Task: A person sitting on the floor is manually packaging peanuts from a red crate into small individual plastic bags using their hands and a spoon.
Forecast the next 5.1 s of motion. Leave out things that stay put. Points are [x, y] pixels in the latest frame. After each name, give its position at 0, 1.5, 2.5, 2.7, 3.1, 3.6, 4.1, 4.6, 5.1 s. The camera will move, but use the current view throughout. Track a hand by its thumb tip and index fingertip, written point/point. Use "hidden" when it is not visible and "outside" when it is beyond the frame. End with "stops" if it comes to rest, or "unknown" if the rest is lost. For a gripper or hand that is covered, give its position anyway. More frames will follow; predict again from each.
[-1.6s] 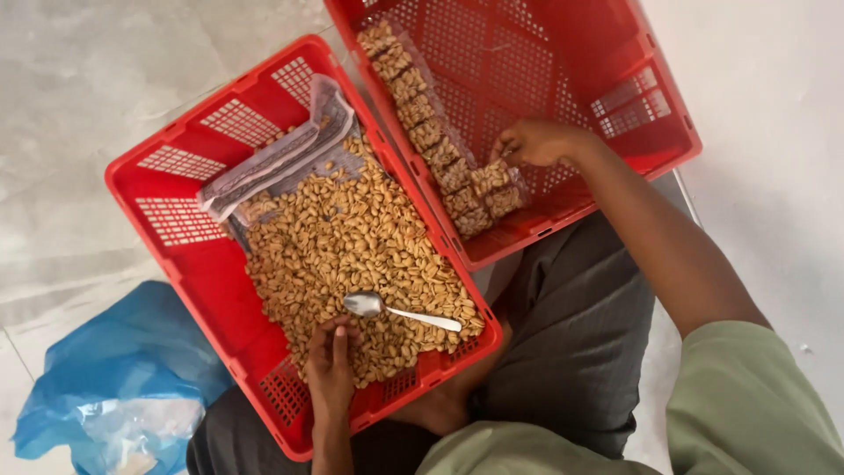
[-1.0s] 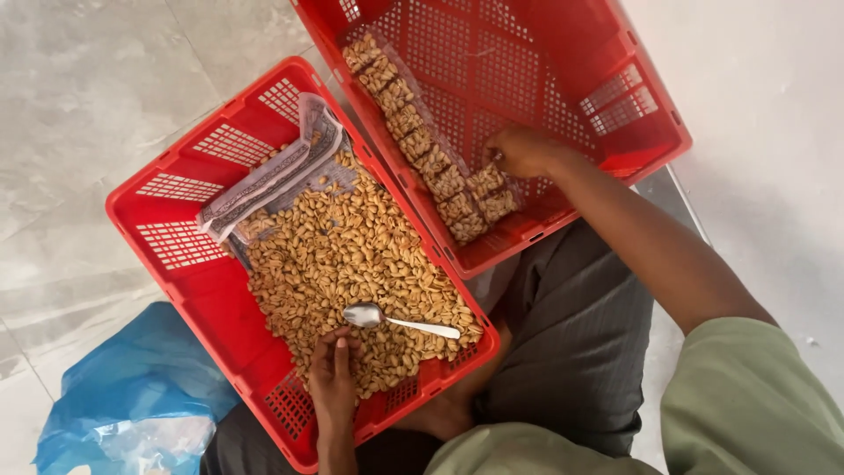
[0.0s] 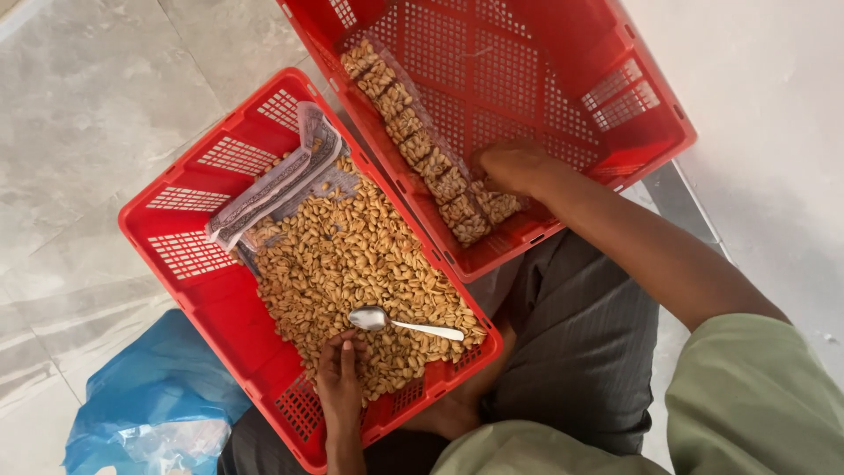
metal spoon: [397, 323] [387, 320] [411, 333] [409, 331] [404, 331] [398, 330] [392, 329] [383, 330] [392, 335]
small sealed peanut packet: [483, 189] [480, 254] stops
small clear plastic bag: hidden outside [355, 399] [349, 407] [363, 379] [374, 377] [369, 378] [372, 372] [366, 386]
left hand: [348, 344]/[355, 334] [104, 467]/[95, 463] [337, 430]/[311, 410] [326, 448]/[303, 440] [363, 419]/[353, 405] [366, 401]/[362, 389] [379, 389]/[369, 387] [383, 386]/[372, 386] [374, 391]/[357, 375]
right hand: [495, 190]/[482, 179] [401, 350]/[389, 340] [389, 377]/[382, 364] [390, 373]/[387, 362] [394, 375]/[393, 366] [390, 383]/[386, 366] [385, 384]/[380, 376] [381, 377]/[380, 368] [374, 386]/[377, 386]

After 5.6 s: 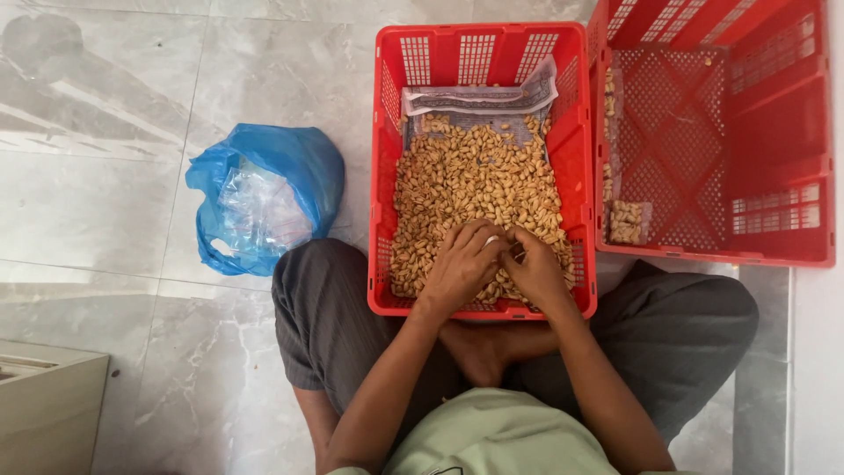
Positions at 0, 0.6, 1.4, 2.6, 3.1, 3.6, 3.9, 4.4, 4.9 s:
left hand: [499, 253]/[504, 247] [481, 237]/[483, 213] [473, 245]/[486, 213] [494, 260]/[500, 237] [502, 269]/[508, 233] [494, 268]/[495, 234] [492, 263]/[490, 246] stops
right hand: [502, 251]/[501, 248] [505, 245]/[503, 249] [502, 251]/[506, 256] [503, 245]/[508, 224] [510, 248]/[510, 250] [504, 251]/[503, 242] [501, 253]/[498, 243] [497, 259]/[491, 250] [494, 265]/[488, 254]

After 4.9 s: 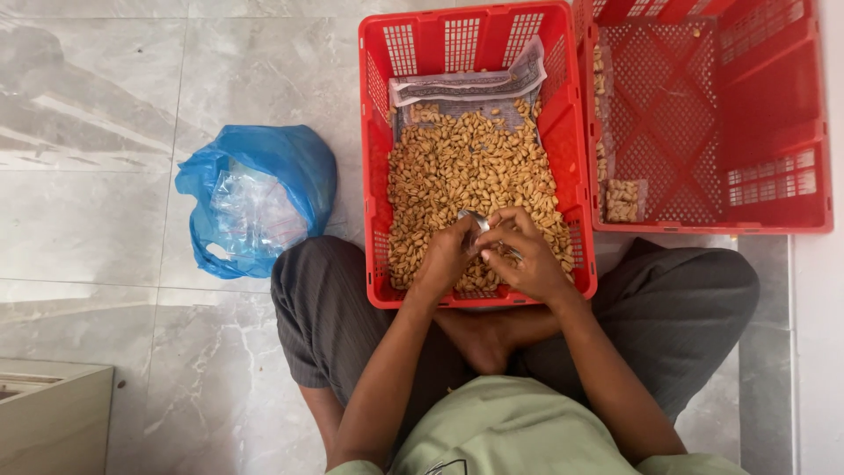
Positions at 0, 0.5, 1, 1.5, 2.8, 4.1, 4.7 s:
metal spoon: [493, 234] [496, 239] [494, 242] [489, 240] [490, 262] [521, 217] [503, 267]
small clear plastic bag: [476, 235] [475, 232] [473, 240] [467, 238] [433, 225] [456, 224] [452, 221]
left hand: [481, 248]/[477, 239] [493, 254]/[487, 209] [491, 254]/[488, 215] [478, 242]/[478, 220] [455, 222]/[443, 198] [478, 229]/[469, 204] [470, 223]/[458, 196]
right hand: [484, 252]/[478, 241] [494, 234]/[489, 231] [496, 234]/[490, 234] [503, 232]/[484, 235] [509, 270]/[500, 265] [543, 240]/[534, 228] [523, 274]/[515, 268]

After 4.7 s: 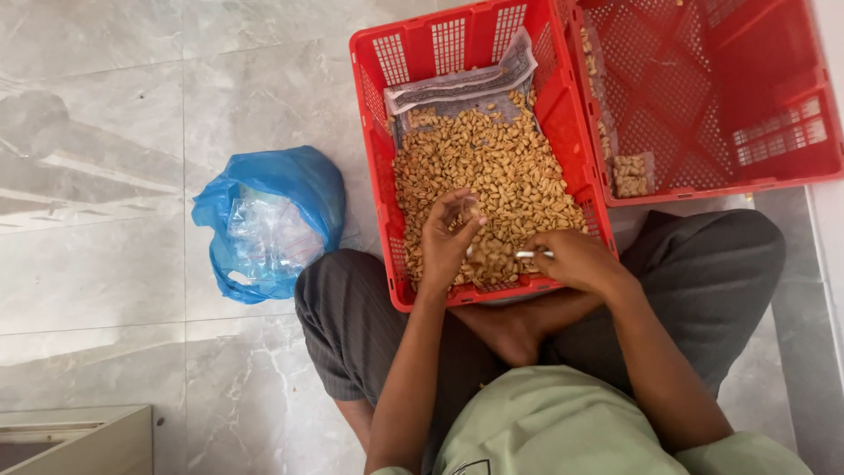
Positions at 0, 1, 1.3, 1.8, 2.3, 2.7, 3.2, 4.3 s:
metal spoon: [522, 255] [514, 199] [529, 229] [533, 232] [515, 203] [527, 197] [524, 258] [536, 193]
right hand: [543, 259]/[535, 254] [542, 219]/[529, 204] [559, 247]/[542, 235] [560, 242]/[550, 236] [541, 222]/[529, 210] [553, 217]/[544, 204] [545, 258]/[540, 263] [557, 217]/[546, 204]

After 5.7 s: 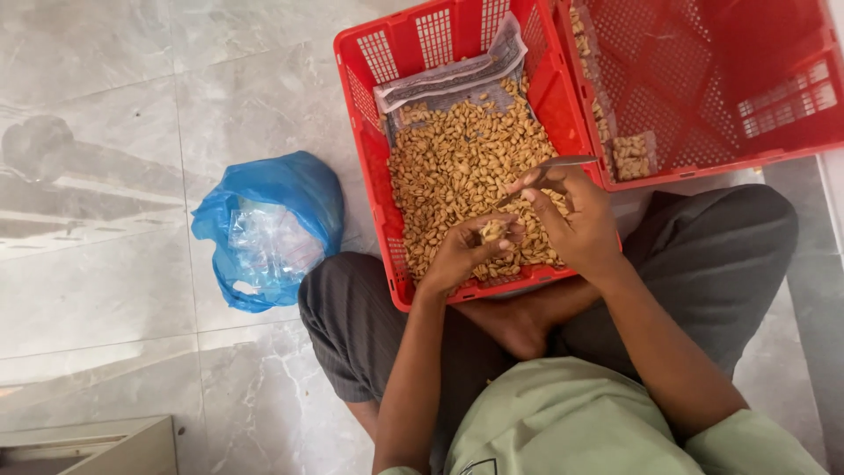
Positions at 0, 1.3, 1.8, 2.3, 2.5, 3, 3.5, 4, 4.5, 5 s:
metal spoon: [547, 165] [516, 223] [507, 214] [509, 215] [509, 216] [497, 215] [491, 213] [493, 210] stops
small clear plastic bag: [496, 232] [481, 218] [481, 223] [480, 230] [480, 234] [476, 228] [478, 228] [481, 226] stops
left hand: [509, 244]/[513, 216] [477, 212]/[485, 209] [478, 212]/[481, 211] [481, 213]/[477, 212] [479, 214]/[475, 216] [472, 211]/[470, 218] [482, 217]/[476, 213] [479, 213]/[476, 211] [479, 216]/[476, 210] [484, 222]/[482, 216]
right hand: [525, 190]/[524, 183] [535, 229]/[533, 216] [488, 215]/[490, 206] [479, 228]/[477, 225] [481, 228]/[478, 230] [470, 243]/[470, 244] [476, 220]/[476, 216] [484, 218]/[483, 216] [486, 215]/[484, 210] [483, 220]/[480, 217]

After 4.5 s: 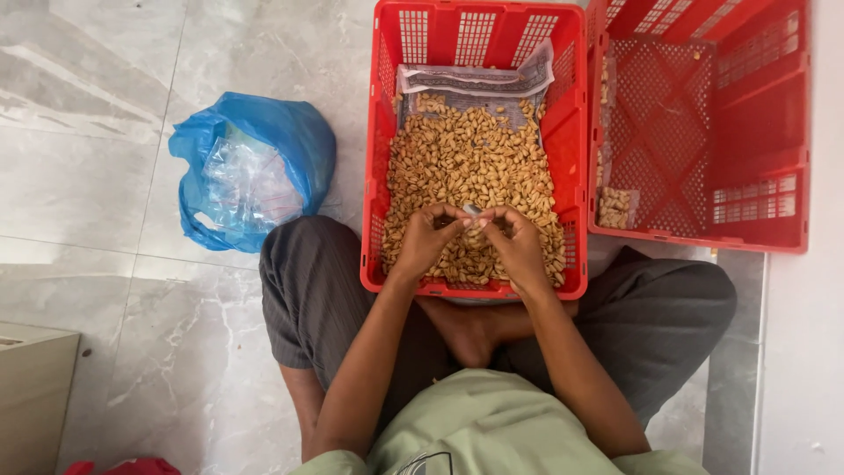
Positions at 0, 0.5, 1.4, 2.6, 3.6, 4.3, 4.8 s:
metal spoon: [488, 222] [491, 222] [496, 220] [502, 225] stops
small clear plastic bag: [473, 231] [474, 232] [480, 223] [487, 220] [486, 227] [485, 233] [487, 226]
left hand: [470, 223]/[467, 217] [473, 230]/[472, 224] [472, 221]/[469, 210] [490, 238]/[484, 222] [490, 225]/[483, 222] [490, 220]/[484, 229] [491, 237]/[483, 228]
right hand: [478, 223]/[477, 219] [473, 228]/[471, 224] [496, 214]/[491, 207] [488, 225]/[495, 219] [492, 224]/[490, 216] [491, 224]/[491, 223] [489, 223]/[491, 216]

